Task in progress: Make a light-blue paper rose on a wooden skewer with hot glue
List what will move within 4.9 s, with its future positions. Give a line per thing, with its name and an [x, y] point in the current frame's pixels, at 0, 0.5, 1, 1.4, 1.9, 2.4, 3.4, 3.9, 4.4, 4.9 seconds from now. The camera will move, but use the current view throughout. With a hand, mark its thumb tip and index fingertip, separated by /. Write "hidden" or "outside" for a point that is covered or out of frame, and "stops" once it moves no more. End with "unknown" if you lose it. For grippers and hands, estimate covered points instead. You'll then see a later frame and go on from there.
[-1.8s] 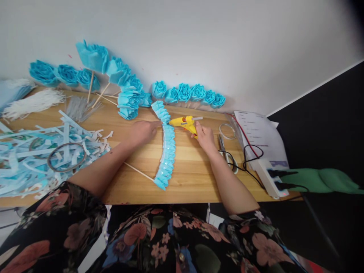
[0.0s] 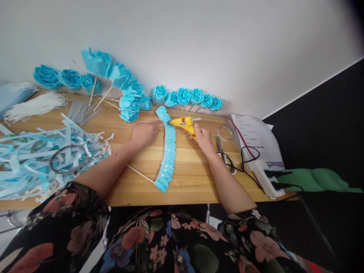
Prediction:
right hand: [196, 122]/[191, 136] [196, 122]/[191, 137] [195, 123]/[190, 137] [197, 122]/[192, 137] [196, 123]/[191, 137] [200, 121]/[194, 136] [201, 120]/[194, 134] [195, 122]/[192, 136] [192, 123]/[190, 132] [187, 126]/[188, 135]

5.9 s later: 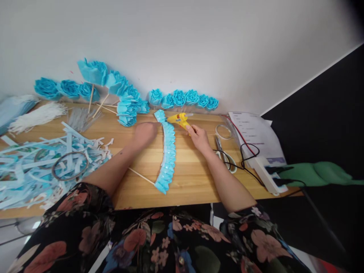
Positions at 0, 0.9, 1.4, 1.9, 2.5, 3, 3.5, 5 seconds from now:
right hand: [186, 125]/[187, 135] [187, 125]/[187, 134] [184, 127]/[185, 135] [191, 124]/[189, 132] [190, 124]/[189, 133] [188, 123]/[188, 134] [194, 122]/[191, 134] [194, 122]/[193, 136]

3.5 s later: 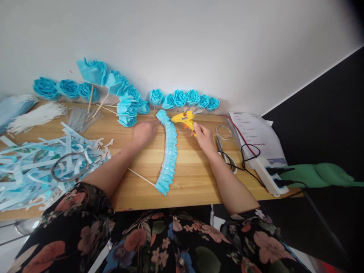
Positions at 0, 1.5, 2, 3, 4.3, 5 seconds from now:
right hand: [194, 122]/[192, 135] [195, 122]/[194, 136] [197, 120]/[195, 133] [186, 129]/[189, 135] stops

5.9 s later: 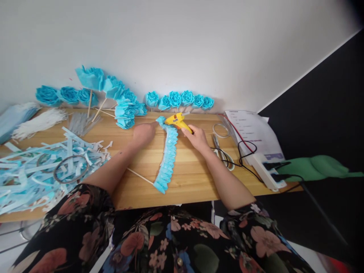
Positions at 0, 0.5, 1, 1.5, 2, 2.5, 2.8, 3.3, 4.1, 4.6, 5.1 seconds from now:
yellow hot glue gun: [177, 120] [179, 118] [179, 118] [178, 117] [180, 117] [177, 119] [181, 115] [184, 114] [178, 116] [182, 113] [190, 111]
right hand: [182, 129]/[186, 135] [184, 126]/[186, 132] [183, 126]/[187, 132] [183, 127]/[185, 131] [184, 127]/[187, 131] [182, 129]/[184, 133] [185, 126]/[185, 130] [188, 124]/[188, 130] [181, 125]/[182, 129] [187, 123]/[187, 130] [196, 119]/[193, 127]

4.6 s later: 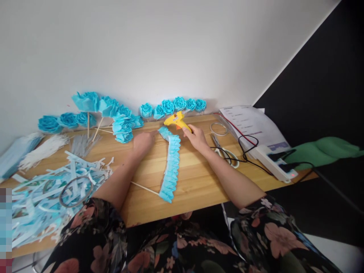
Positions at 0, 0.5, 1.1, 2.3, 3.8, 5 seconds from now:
yellow hot glue gun: [177, 119] [184, 116] [192, 112] [201, 107] stops
left hand: [153, 135]/[158, 130] [153, 135]/[156, 129] [153, 135]/[152, 137] unknown
right hand: [183, 128]/[185, 135] [190, 123]/[190, 130] [199, 115]/[193, 124] [209, 112]/[199, 119] [207, 110]/[197, 121] [206, 112]/[197, 121]

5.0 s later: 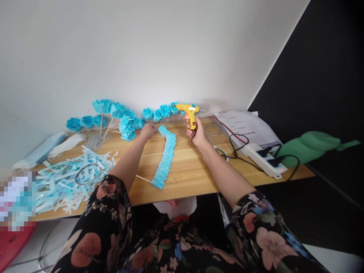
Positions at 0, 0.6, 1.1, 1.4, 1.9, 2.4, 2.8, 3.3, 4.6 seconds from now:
yellow hot glue gun: [191, 111] [181, 113] [179, 113] [190, 108] [183, 110] [185, 109] [186, 108] [188, 109] [203, 118]
pleated light-blue paper strip on a skewer: [168, 153] [166, 149] [164, 149] [164, 151] [164, 151] [165, 151] [165, 150] [163, 148] [158, 143]
left hand: [158, 130]/[157, 132] [151, 120]/[149, 122] [153, 119]/[153, 119] [159, 121]/[161, 121] [172, 125]/[171, 127] [174, 125]/[173, 127] [163, 117]/[160, 120] [153, 117]/[153, 118] [147, 111]/[148, 112]
right hand: [196, 112]/[189, 121] [185, 120]/[182, 124] [183, 122]/[183, 127] [189, 117]/[187, 120] [177, 127]/[182, 123] [179, 125]/[183, 121] [183, 121]/[185, 122] [188, 120]/[189, 125] [204, 118]/[204, 126]

